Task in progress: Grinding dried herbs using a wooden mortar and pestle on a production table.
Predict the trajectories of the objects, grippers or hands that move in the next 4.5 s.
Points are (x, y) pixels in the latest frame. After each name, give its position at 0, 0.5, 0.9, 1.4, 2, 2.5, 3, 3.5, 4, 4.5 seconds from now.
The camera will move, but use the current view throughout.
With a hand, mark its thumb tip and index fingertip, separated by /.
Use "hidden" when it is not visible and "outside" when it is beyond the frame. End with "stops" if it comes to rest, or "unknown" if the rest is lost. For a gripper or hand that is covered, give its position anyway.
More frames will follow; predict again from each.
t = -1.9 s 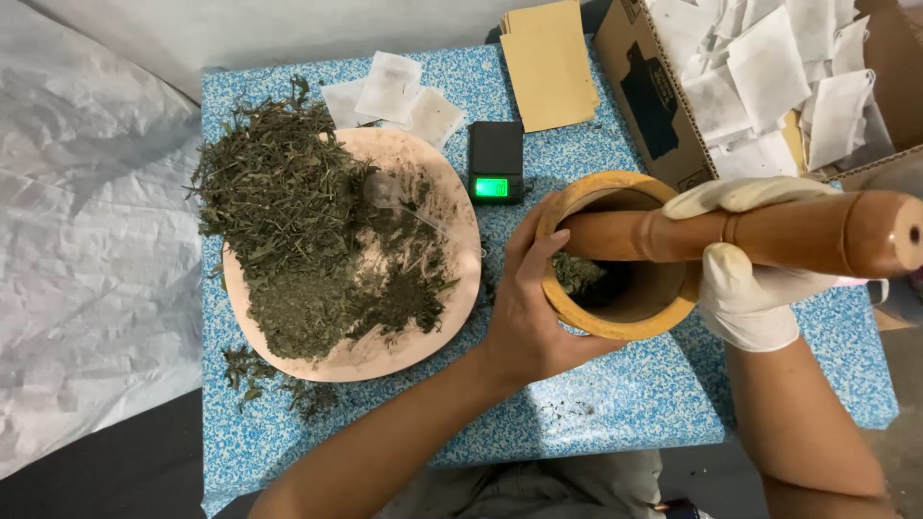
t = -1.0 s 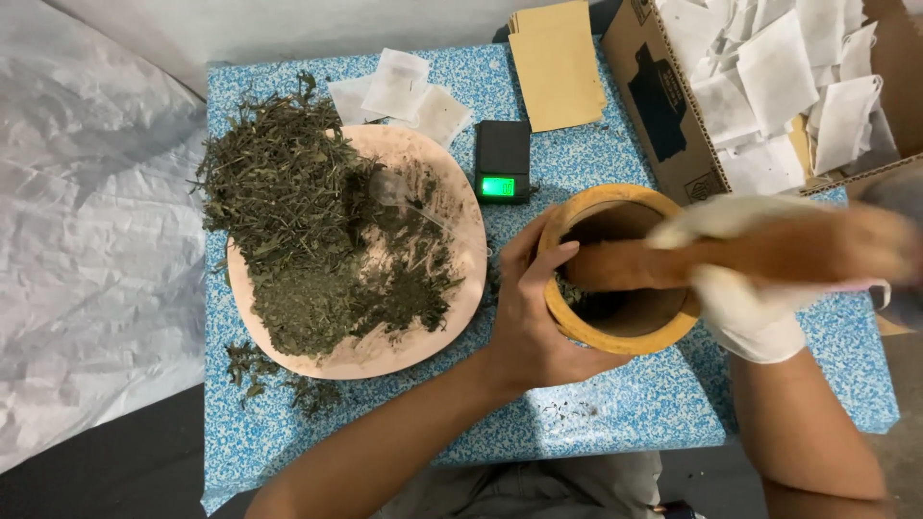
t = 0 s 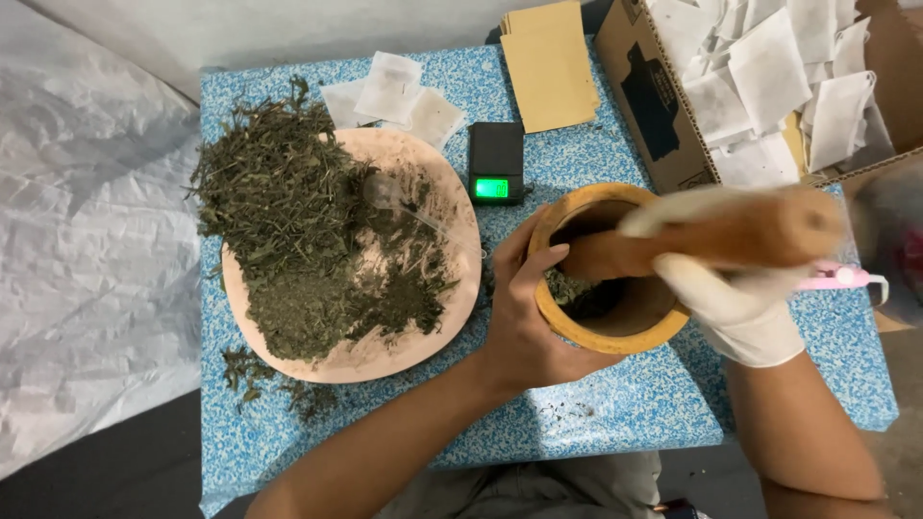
wooden pestle: (695, 242) (694, 245) (719, 240) (696, 237) (740, 260) (721, 232) (723, 241) (734, 241) (715, 229) (737, 250)
right hand: (657, 253)/(650, 220) (659, 260)/(643, 224) (671, 259)/(684, 215) (656, 252)/(643, 220) (704, 276)/(727, 222) (680, 245)/(698, 203) (681, 250)/(717, 207) (689, 246)/(706, 215) (691, 248)/(684, 222) (709, 268)/(713, 210)

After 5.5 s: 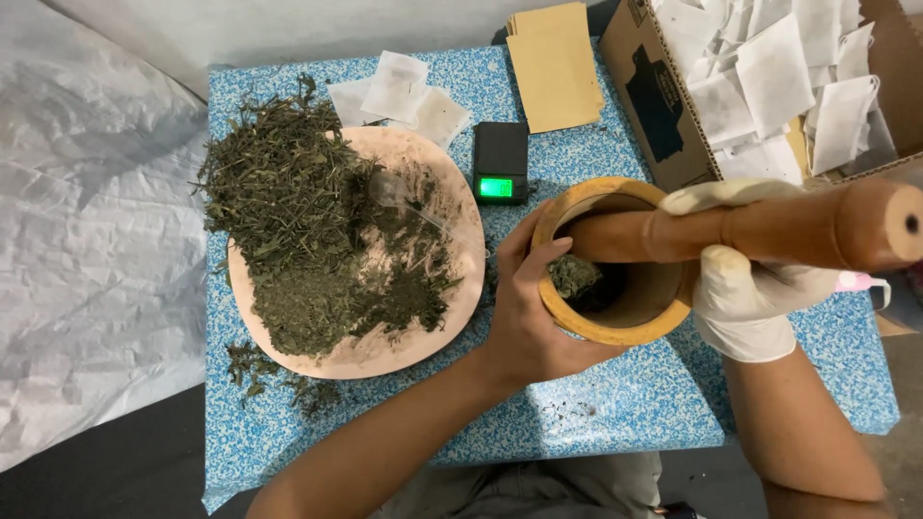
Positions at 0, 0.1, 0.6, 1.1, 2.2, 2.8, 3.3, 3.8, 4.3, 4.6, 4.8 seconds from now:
wooden pestle: (741, 234) (742, 240) (695, 233) (720, 228) (716, 235) (716, 238) (733, 238) (734, 247) (737, 247) stops
right hand: (703, 255)/(723, 228) (701, 260)/(719, 232) (671, 238)/(678, 212) (680, 246)/(695, 209) (684, 244)/(701, 212) (671, 252)/(683, 207) (692, 256)/(719, 199) (714, 267)/(744, 215) (703, 247)/(731, 206) (706, 246)/(746, 215) (710, 254)/(746, 208)

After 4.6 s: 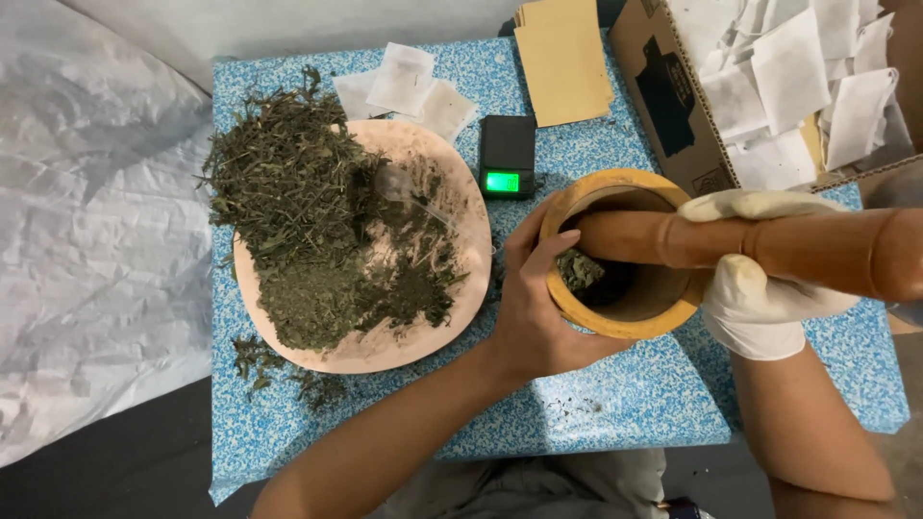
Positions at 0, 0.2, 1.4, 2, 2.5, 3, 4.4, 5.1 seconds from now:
wooden pestle: (753, 245) (755, 244) (748, 239) (707, 227) (743, 229) (742, 225) (740, 239) (743, 242)
right hand: (717, 243)/(758, 211) (721, 251)/(758, 205) (691, 249)/(712, 196) (671, 244)/(668, 203) (683, 234)/(700, 194) (702, 229)/(726, 185) (693, 245)/(729, 192) (687, 251)/(690, 206)

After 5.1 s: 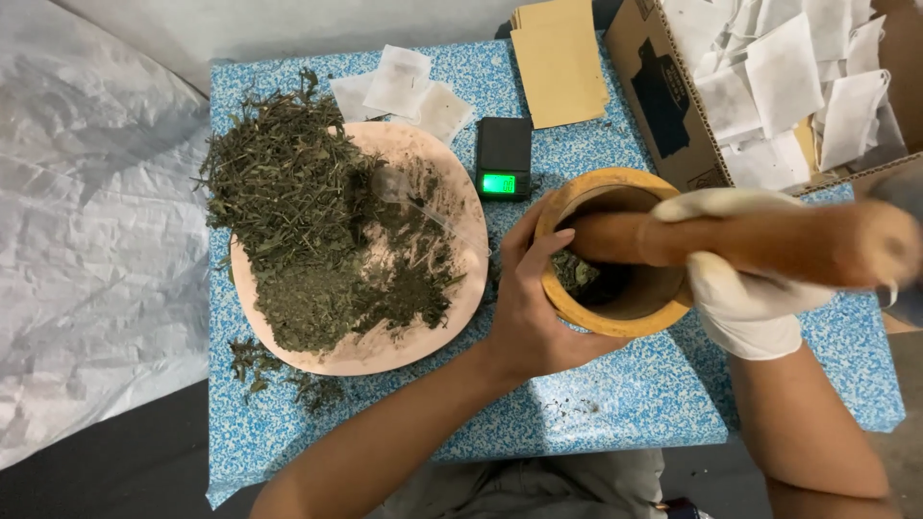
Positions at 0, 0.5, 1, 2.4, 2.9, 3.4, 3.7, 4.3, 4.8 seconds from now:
wooden pestle: (738, 242) (738, 239) (742, 247) (745, 234) (686, 271) (720, 356) (687, 377) (718, 355) (667, 399)
wooden mortar: (617, 252) (617, 253) (616, 252) (621, 254) (608, 327) (626, 317) stops
left hand: (642, 325)/(571, 237) (642, 324)/(571, 238) (640, 326)/(571, 237) (641, 324)/(572, 235) (626, 397)/(550, 308) (642, 373)/(575, 299) (633, 381)/(575, 289) (633, 379)/(568, 288) (631, 390)/(567, 292)
right hand: (683, 251)/(686, 207) (692, 239)/(710, 194) (706, 245)/(735, 204) (725, 228)/(750, 203) (744, 287)/(752, 210) (825, 344)/(772, 361) (784, 461)/(697, 446) (731, 414)/(757, 377) (726, 508)/(664, 464)

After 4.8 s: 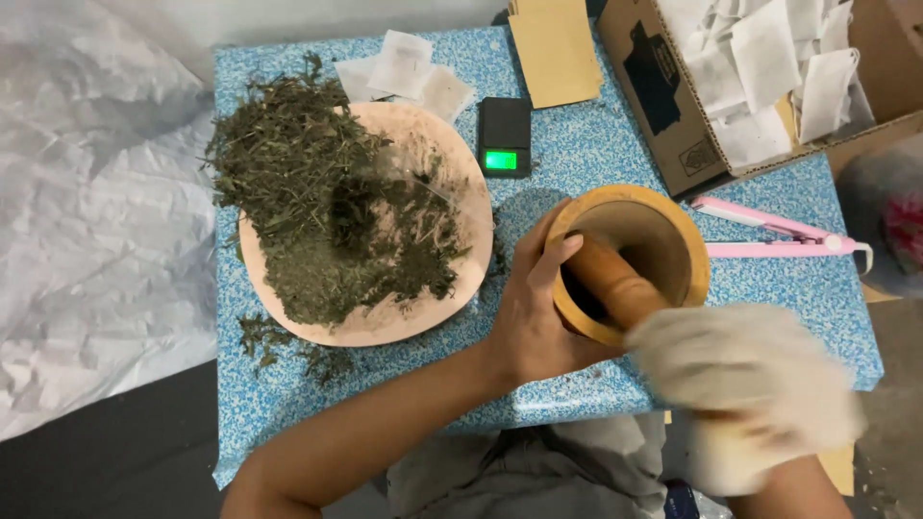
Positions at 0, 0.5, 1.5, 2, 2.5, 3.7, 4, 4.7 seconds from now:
wooden pestle: (671, 339) (641, 197) (677, 216) (694, 225) (637, 323) (722, 328) (702, 319) (665, 212)
wooden mortar: (626, 265) (634, 272) (634, 261) (635, 269) (637, 264) (640, 282) (626, 267) (592, 219)
left hand: (635, 338)/(577, 240) (643, 342)/(580, 218) (621, 357)/(579, 229) (647, 338)/(568, 229) (617, 319)/(572, 218) (635, 352)/(590, 253) (637, 341)/(575, 241) (617, 279)/(549, 205)
right hand: (730, 427)/(669, 400) (597, 95)/(596, 139) (591, 346)/(581, 255) (787, 115)/(763, 152) (571, 422)/(596, 398) (868, 382)/(811, 349) (807, 396)/(763, 344) (641, 240)/(652, 183)

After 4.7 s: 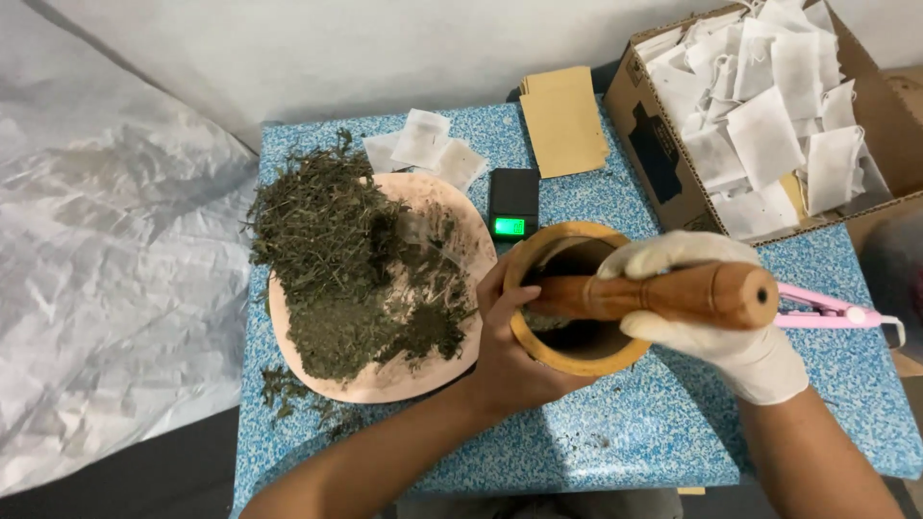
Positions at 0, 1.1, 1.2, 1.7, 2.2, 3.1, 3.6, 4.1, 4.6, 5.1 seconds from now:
wooden pestle: (649, 297) (705, 306) (683, 302) (693, 300) (665, 312) (666, 303) (662, 297) (678, 311) (662, 286) (682, 326)
left hand: (611, 355)/(536, 288) (607, 355)/(542, 297) (610, 357)/(542, 297) (609, 375)/(552, 296) stops
right hand: (628, 322)/(636, 269) (732, 325)/(776, 278) (734, 322)/(804, 292) (699, 314)/(728, 255) (655, 345)/(672, 281) (635, 334)/(660, 278) (662, 312)/(669, 266) (650, 318)/(666, 282) (642, 312)/(661, 262) (641, 326)/(666, 309)

